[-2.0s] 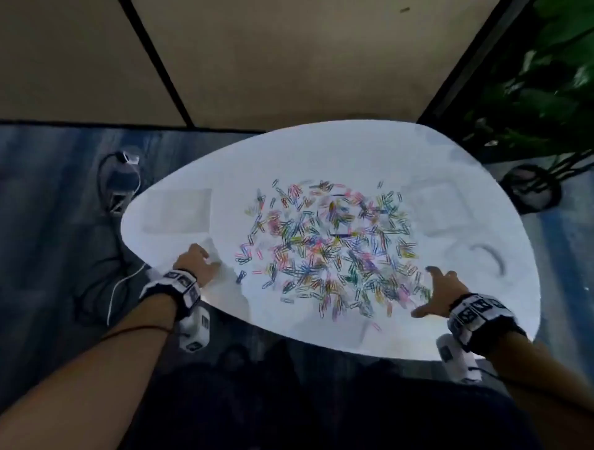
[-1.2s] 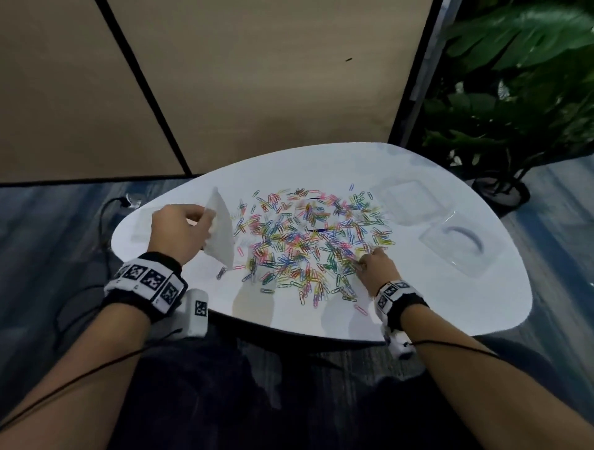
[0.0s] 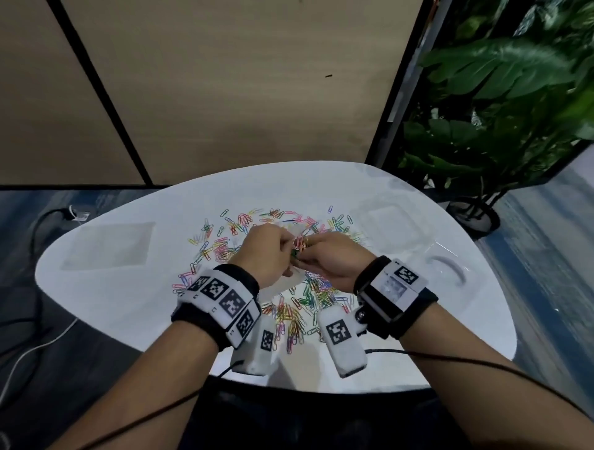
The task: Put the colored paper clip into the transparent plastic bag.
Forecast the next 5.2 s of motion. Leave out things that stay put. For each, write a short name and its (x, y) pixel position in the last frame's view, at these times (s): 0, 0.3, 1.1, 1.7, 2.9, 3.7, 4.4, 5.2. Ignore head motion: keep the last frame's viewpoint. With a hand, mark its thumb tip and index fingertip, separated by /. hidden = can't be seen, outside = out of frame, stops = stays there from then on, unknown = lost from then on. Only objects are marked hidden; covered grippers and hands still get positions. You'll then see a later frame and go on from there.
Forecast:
transparent plastic bag: (281, 281) (282, 283) (261, 259) (260, 263) (286, 283) (269, 265) (270, 268) (284, 287)
left hand: (287, 238)/(289, 257) (293, 237)/(300, 250) (250, 229)/(251, 244) (254, 233)/(255, 243) (286, 242)/(294, 236) (260, 234)/(261, 253) (259, 240)/(255, 256) (288, 248)/(295, 253)
right hand: (300, 258)/(296, 256) (304, 253)/(292, 250) (328, 352)/(339, 293) (335, 295)/(337, 301) (297, 261)/(289, 267) (335, 302)/(320, 279) (318, 238)/(316, 234) (298, 266)/(285, 271)

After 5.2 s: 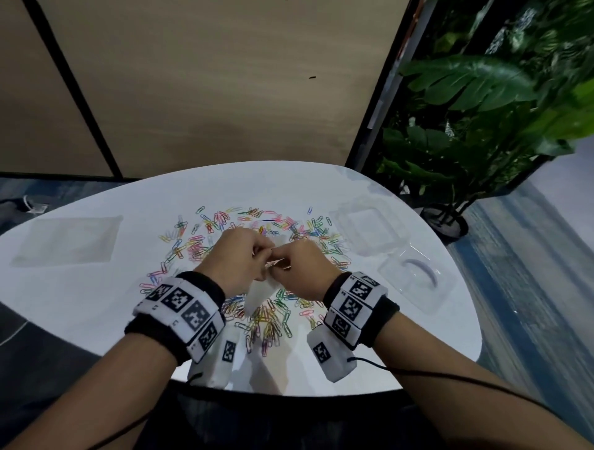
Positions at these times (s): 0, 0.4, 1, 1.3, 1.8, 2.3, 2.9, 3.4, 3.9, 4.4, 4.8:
transparent plastic bag: (261, 288) (253, 265) (243, 269) (242, 271) (255, 276) (263, 283) (250, 265) (249, 265) (260, 281) (264, 280) (255, 263)
left hand: (266, 248)/(273, 253) (243, 233)/(251, 243) (235, 236)/(230, 252) (238, 237)/(244, 250) (248, 238)/(241, 258) (259, 241)/(263, 254) (242, 232)/(242, 248) (244, 233)/(249, 250) (258, 238)/(267, 242) (261, 237)/(269, 236) (245, 230)/(254, 239)
right hand: (276, 267)/(262, 271) (325, 314)/(331, 267) (292, 295)/(282, 279) (303, 283)/(304, 288) (276, 249)/(272, 248) (276, 261)/(266, 256) (320, 292)/(309, 269) (320, 262)/(321, 260) (270, 255)/(265, 250) (275, 254)/(262, 260) (328, 302)/(337, 265)

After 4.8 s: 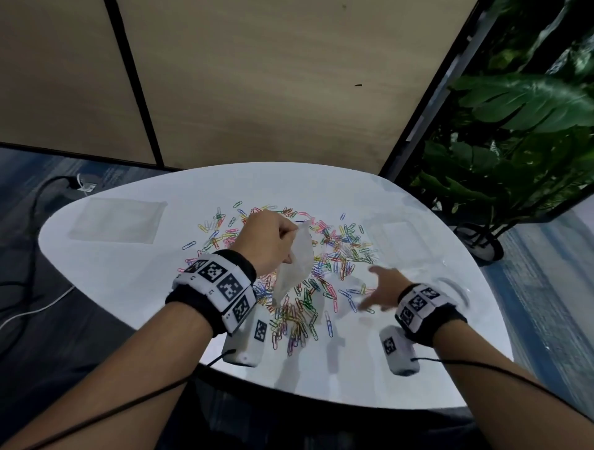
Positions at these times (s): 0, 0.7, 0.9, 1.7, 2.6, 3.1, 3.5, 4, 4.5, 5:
transparent plastic bag: (295, 262) (254, 260) (260, 262) (284, 284) (265, 265) (254, 266) (266, 267) (281, 281) (261, 267) (223, 271)
left hand: (290, 228)/(296, 238) (249, 225)/(249, 241) (254, 228)/(254, 241) (293, 239)/(298, 249) (260, 233)/(265, 244) (252, 232)/(260, 242) (262, 234)/(271, 244) (280, 241)/(286, 249) (256, 233)/(264, 238) (224, 234)/(231, 244)
right hand: (357, 310)/(369, 273) (306, 297)/(306, 285) (319, 289)/(317, 294) (299, 258)/(288, 258) (302, 335)/(326, 287) (309, 298)/(302, 294) (332, 277)/(333, 279) (292, 260)/(287, 257) (286, 326)/(304, 280) (299, 296)/(297, 297)

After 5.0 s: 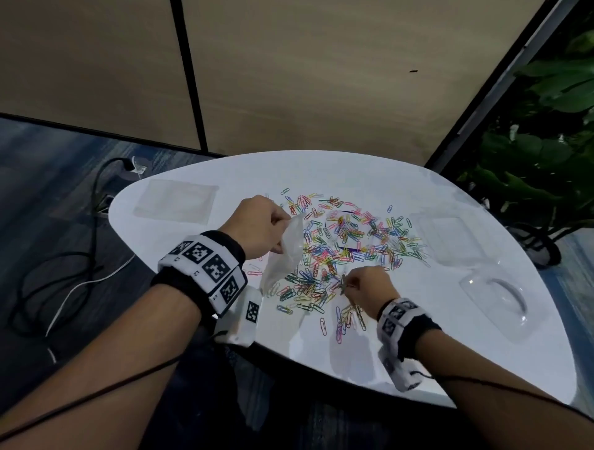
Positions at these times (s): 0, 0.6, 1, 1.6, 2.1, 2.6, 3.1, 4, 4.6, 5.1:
transparent plastic bag: (284, 254) (327, 269) (334, 271) (319, 251) (292, 251) (310, 254) (318, 270) (278, 247) (289, 249) (312, 269)
left hand: (288, 218)/(292, 228) (331, 228)/(334, 238) (338, 231)/(347, 237) (313, 217)/(322, 227) (288, 215)/(298, 223) (309, 217)/(316, 221) (323, 224)/(331, 228) (272, 207)/(280, 209) (285, 211)/(292, 221) (310, 223)/(317, 225)
right hand: (349, 285)/(345, 286) (344, 239)/(339, 241) (348, 248)/(336, 257) (365, 329)/(380, 276) (337, 285)/(332, 269) (366, 243)/(365, 240) (331, 241)/(322, 250) (314, 305)/(317, 271) (344, 248)/(344, 244) (323, 250)/(320, 242)

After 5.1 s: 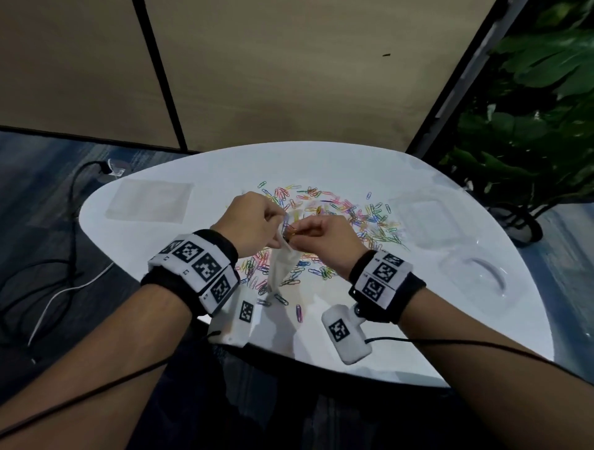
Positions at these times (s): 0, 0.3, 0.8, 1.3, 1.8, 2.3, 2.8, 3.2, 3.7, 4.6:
transparent plastic bag: (282, 260) (283, 263) (262, 241) (256, 245) (265, 239) (281, 244) (290, 258) (282, 246) (249, 242) (268, 263)
left hand: (277, 213)/(286, 215) (279, 216)/(290, 221) (256, 204)/(267, 208) (249, 206)/(258, 220) (257, 203)/(266, 208) (277, 208)/(284, 208) (290, 210)/(301, 214) (271, 206)/(282, 205) (242, 202)/(253, 201) (264, 213)/(277, 217)
right hand: (293, 240)/(289, 233) (297, 238)/(280, 232) (346, 292)/(362, 256) (326, 263)/(312, 245) (338, 257)/(340, 258) (307, 207)/(299, 208) (304, 232)/(292, 238) (330, 237)/(326, 227) (297, 264)/(301, 250) (278, 240)/(272, 234)

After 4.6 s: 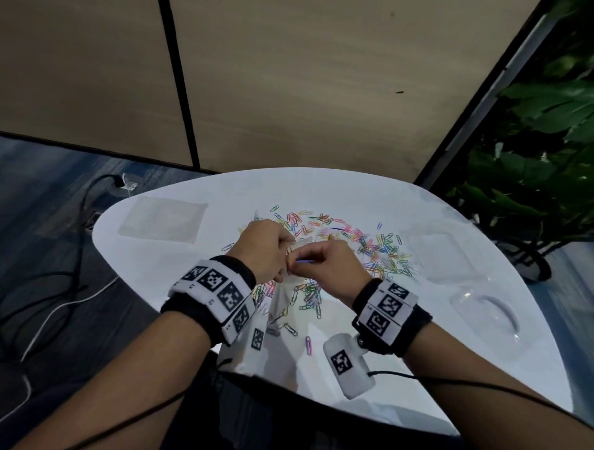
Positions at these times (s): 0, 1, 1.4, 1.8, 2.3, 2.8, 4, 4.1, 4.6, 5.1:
transparent plastic bag: (283, 292) (253, 273) (246, 271) (250, 270) (271, 275) (269, 290) (257, 271) (262, 272) (279, 293) (281, 275)
left hand: (282, 242)/(294, 246) (240, 238)/(257, 240) (235, 233)/(247, 229) (242, 231)/(253, 230) (260, 234)/(274, 234) (270, 237)/(282, 238) (250, 231)/(261, 227) (258, 232)/(268, 230) (285, 241)/(296, 240) (268, 233)/(282, 233)
right hand: (294, 269)/(289, 263) (301, 390)/(316, 346) (305, 314)/(316, 285) (308, 287)/(305, 285) (319, 239)/(315, 235) (283, 264)/(271, 262) (318, 258)/(317, 255) (315, 246)/(311, 242) (293, 261)/(289, 259) (313, 251)/(304, 246)

